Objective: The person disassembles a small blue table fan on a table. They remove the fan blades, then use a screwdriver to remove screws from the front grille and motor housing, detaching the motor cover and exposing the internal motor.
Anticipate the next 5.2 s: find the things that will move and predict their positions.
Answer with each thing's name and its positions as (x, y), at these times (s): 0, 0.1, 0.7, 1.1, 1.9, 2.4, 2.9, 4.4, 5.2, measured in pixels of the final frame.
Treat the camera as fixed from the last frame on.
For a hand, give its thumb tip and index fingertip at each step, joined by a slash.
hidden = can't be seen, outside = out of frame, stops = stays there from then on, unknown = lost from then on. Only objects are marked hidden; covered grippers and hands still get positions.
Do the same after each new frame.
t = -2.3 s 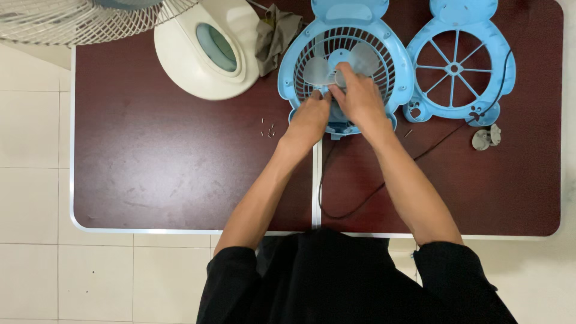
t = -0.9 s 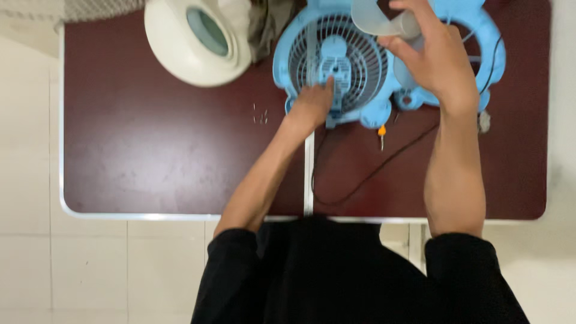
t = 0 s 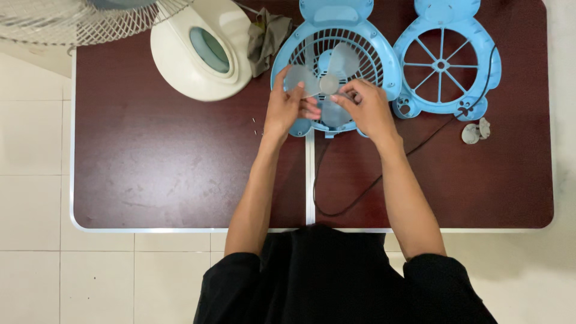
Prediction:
translucent three-blade fan propeller: (328, 85) (327, 85) (331, 87) (334, 86) (459, 114) (484, 157) (482, 153) (484, 146) (484, 146)
left hand: (302, 83)/(293, 66) (299, 84)/(291, 70) (324, 97)/(317, 72) (332, 101)/(326, 77) (431, 136)/(447, 104) (435, 143)/(442, 130) (417, 128)/(423, 107) (428, 126)/(433, 106) (299, 91)/(307, 71)
right hand: (334, 98)/(342, 92) (335, 98)/(343, 93) (346, 94)/(347, 89) (351, 90)/(351, 86) (444, 128)/(466, 103) (471, 164)/(493, 151) (469, 160)/(494, 146) (473, 97)/(484, 88) (326, 87)/(349, 66)

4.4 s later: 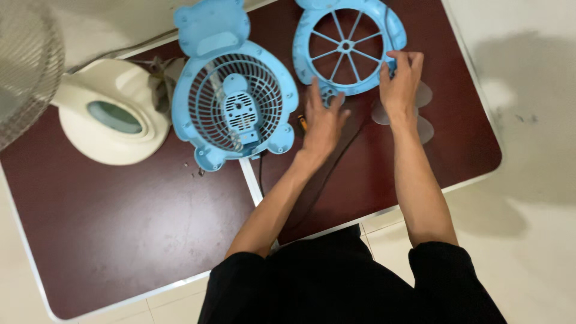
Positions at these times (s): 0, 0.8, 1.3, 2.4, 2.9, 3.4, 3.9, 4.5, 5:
orange and black screwdriver: (302, 122) (302, 122) (302, 122) (264, 96) (229, 124) (222, 130) stops
left hand: (346, 111)/(342, 90) (201, 129)/(199, 108) (220, 131)/(222, 120) (250, 155)/(244, 149) stops
right hand: (383, 63)/(389, 52) (229, 113)/(243, 83) (301, 85)/(303, 73) (279, 93)/(288, 72) (241, 124)/(239, 107) (237, 131)/(228, 116) (239, 128)/(226, 121) (235, 133)/(230, 123) (237, 125)/(224, 115)

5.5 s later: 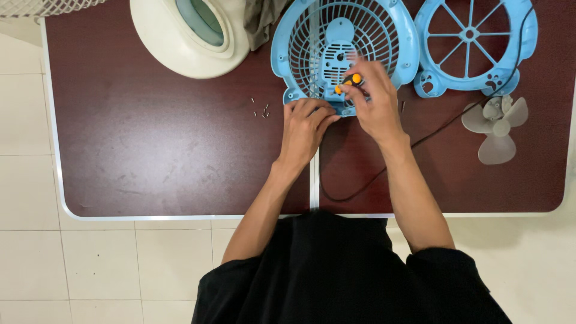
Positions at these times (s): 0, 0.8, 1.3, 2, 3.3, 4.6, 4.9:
left hand: (337, 118)/(332, 113) (312, 77)/(330, 58) stops

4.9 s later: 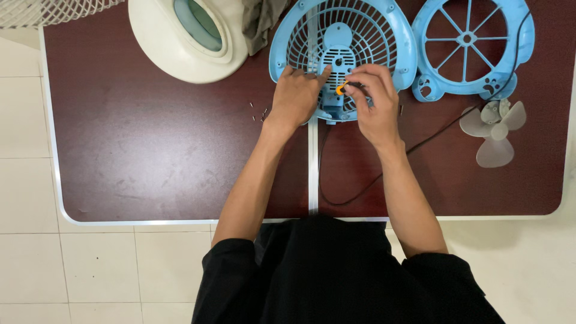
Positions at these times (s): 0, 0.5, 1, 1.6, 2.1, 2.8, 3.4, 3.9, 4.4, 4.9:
orange and black screwdriver: (344, 87) (344, 88) (346, 86) (342, 88) (352, 83) (430, 111) (408, 114) (403, 138) (381, 127) (403, 114)
small metal screw: (401, 111) (401, 111) (401, 111) (401, 111) (401, 111) (401, 111) (403, 109) (392, 123) (333, 119) (256, 115)
left hand: (310, 88)/(329, 65) (311, 89)/(328, 66) (310, 90)/(329, 64) (310, 89)/(328, 65) (310, 89)/(327, 67) (316, 90)/(336, 72) (364, 143)/(372, 140) (378, 126)/(383, 108) (325, 116)/(326, 111) (254, 119)/(253, 116)
right hand: (347, 86)/(348, 78) (346, 85)/(348, 77) (351, 84)/(352, 69) (349, 85)/(346, 76) (358, 81)/(359, 63) (441, 87)/(436, 86) (398, 106)/(404, 107) (391, 122)/(390, 120) (364, 118)/(366, 115) (403, 89)/(405, 78)

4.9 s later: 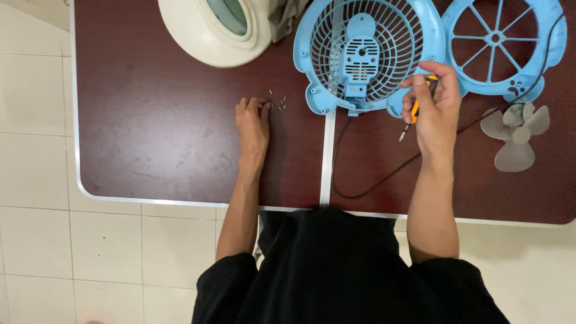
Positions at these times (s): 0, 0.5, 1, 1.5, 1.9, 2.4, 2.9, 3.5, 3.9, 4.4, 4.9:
orange and black screwdriver: (418, 105) (421, 78) (394, 49) (382, 50) (381, 53) (382, 54) (382, 53) (379, 58) (382, 56) (383, 52) (381, 49)
left hand: (265, 107)/(264, 104) (297, 87)/(286, 76) (359, 92)/(356, 35) stops
right hand: (419, 79)/(422, 68) (443, 50)/(436, 48) (391, 43)/(400, 28) (365, 55)/(376, 36) (363, 55)/(378, 41) (373, 56)/(376, 31) (390, 47)/(385, 35) (383, 55)/(380, 38) (379, 56)/(380, 39) (393, 47)/(385, 26) (382, 53)/(381, 38)

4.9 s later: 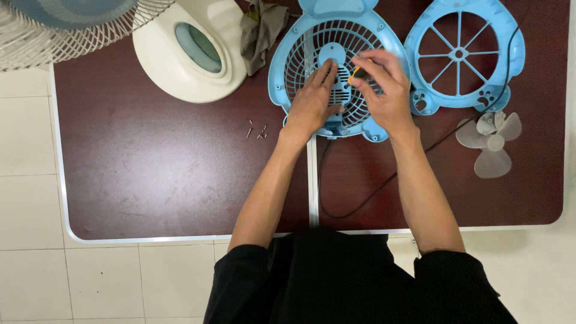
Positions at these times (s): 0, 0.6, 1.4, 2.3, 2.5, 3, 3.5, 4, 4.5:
orange and black screwdriver: (356, 73) (356, 74) (358, 74) (365, 72) (374, 77) (372, 83) (373, 86) (376, 79) (373, 81)
blue fan housing with rear grille: (337, 74) (337, 74) (337, 74) (345, 76) (350, 77) (352, 78) stops
left hand: (339, 113)/(333, 63) (340, 112)/(334, 62) (338, 114)/(333, 63) (340, 118)/(340, 66) (347, 119)/(347, 67) (348, 120)/(350, 68) stops
right hand: (357, 76)/(354, 64) (364, 72)/(354, 59) (362, 71)/(359, 53) (371, 68)/(369, 52) (372, 78)/(378, 63) (372, 78)/(375, 71) (373, 83)/(375, 71) (375, 79)/(377, 65) (373, 77)/(374, 67)

